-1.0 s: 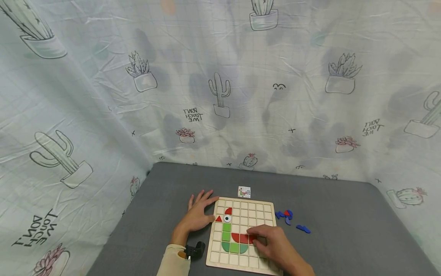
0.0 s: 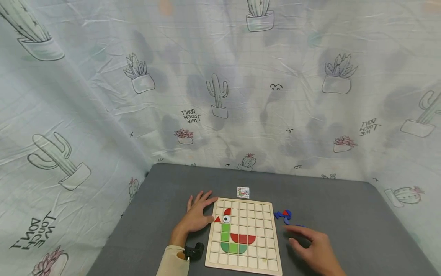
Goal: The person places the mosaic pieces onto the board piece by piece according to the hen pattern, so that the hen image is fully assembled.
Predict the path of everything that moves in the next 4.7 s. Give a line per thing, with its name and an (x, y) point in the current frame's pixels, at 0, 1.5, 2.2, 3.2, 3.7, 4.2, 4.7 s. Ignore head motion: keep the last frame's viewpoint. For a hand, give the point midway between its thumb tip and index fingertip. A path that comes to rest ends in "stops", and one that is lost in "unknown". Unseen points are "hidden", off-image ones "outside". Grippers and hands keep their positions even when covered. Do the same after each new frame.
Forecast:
blue semicircle piece: hidden (304, 229) (293, 226) (253, 228) (250, 231) stops
right hand: (285, 236) (301, 228) (285, 227) (248, 232) (246, 234) (247, 234) (273, 234)

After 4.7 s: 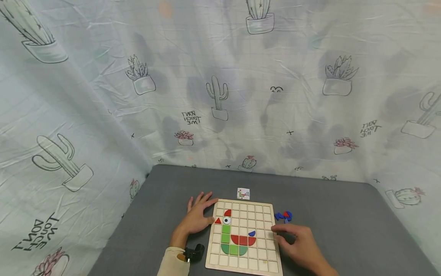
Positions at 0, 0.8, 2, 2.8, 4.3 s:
blue semicircle piece: (299, 228) (299, 228) (296, 222) (285, 222) (260, 225)
right hand: (273, 236) (305, 248) (293, 224) (281, 226) (254, 228)

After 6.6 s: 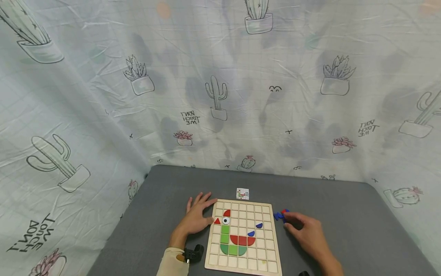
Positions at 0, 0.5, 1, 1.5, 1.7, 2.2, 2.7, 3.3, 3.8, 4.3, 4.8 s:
blue semicircle piece: (285, 221) (284, 220) (272, 219) (266, 224) stops
blue semicircle piece: (288, 212) (288, 212) (288, 212) (288, 212) (288, 212) (288, 212) (288, 212) (288, 213) (294, 220) (294, 224) (299, 234)
right hand: (283, 222) (282, 221) (270, 221) (262, 226) (262, 228) (278, 223) (295, 220) (287, 215) (292, 224) (290, 224) (297, 233)

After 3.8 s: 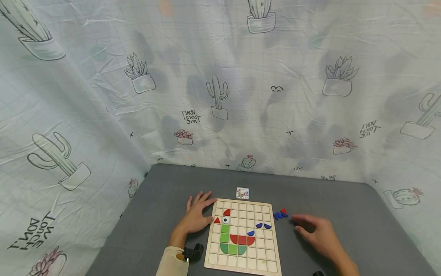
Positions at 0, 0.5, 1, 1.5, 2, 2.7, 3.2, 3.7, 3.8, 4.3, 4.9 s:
blue semicircle piece: (294, 220) (295, 224) (299, 234) (301, 235) (296, 232) (269, 231) stops
right hand: (292, 224) (290, 224) (297, 233) (299, 237) (293, 233) (265, 233) (263, 235) (275, 230) (281, 228) (295, 225) (288, 218)

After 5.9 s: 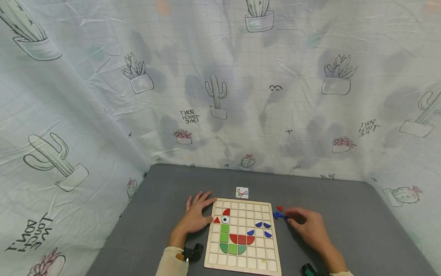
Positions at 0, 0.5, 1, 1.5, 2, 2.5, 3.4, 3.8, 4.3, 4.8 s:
blue semicircle piece: (287, 218) (288, 232) (274, 242) (269, 243) stops
red triangle piece: (280, 209) (280, 209) (280, 209) (280, 209) (280, 209) (280, 209) (280, 209) (279, 208) (283, 211) (284, 229)
right hand: (285, 218) (286, 232) (272, 244) (264, 246) (263, 248) (279, 230) (281, 210) (278, 207) (281, 211) (280, 229)

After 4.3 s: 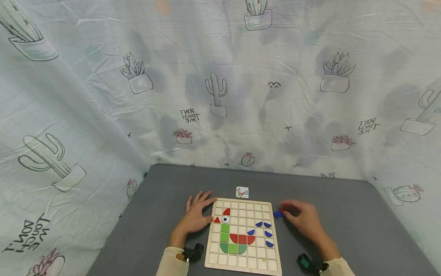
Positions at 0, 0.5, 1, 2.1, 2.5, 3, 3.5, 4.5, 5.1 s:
red triangle piece: (283, 210) (284, 228) (256, 247) (233, 261) stops
blue semicircle piece: (279, 214) (279, 214) (279, 214) (279, 214) (279, 214) (279, 214) (279, 214) (279, 214) (285, 239)
right hand: (281, 210) (281, 229) (253, 248) (226, 264) (226, 266) (225, 267) (262, 237) (278, 214) (284, 239)

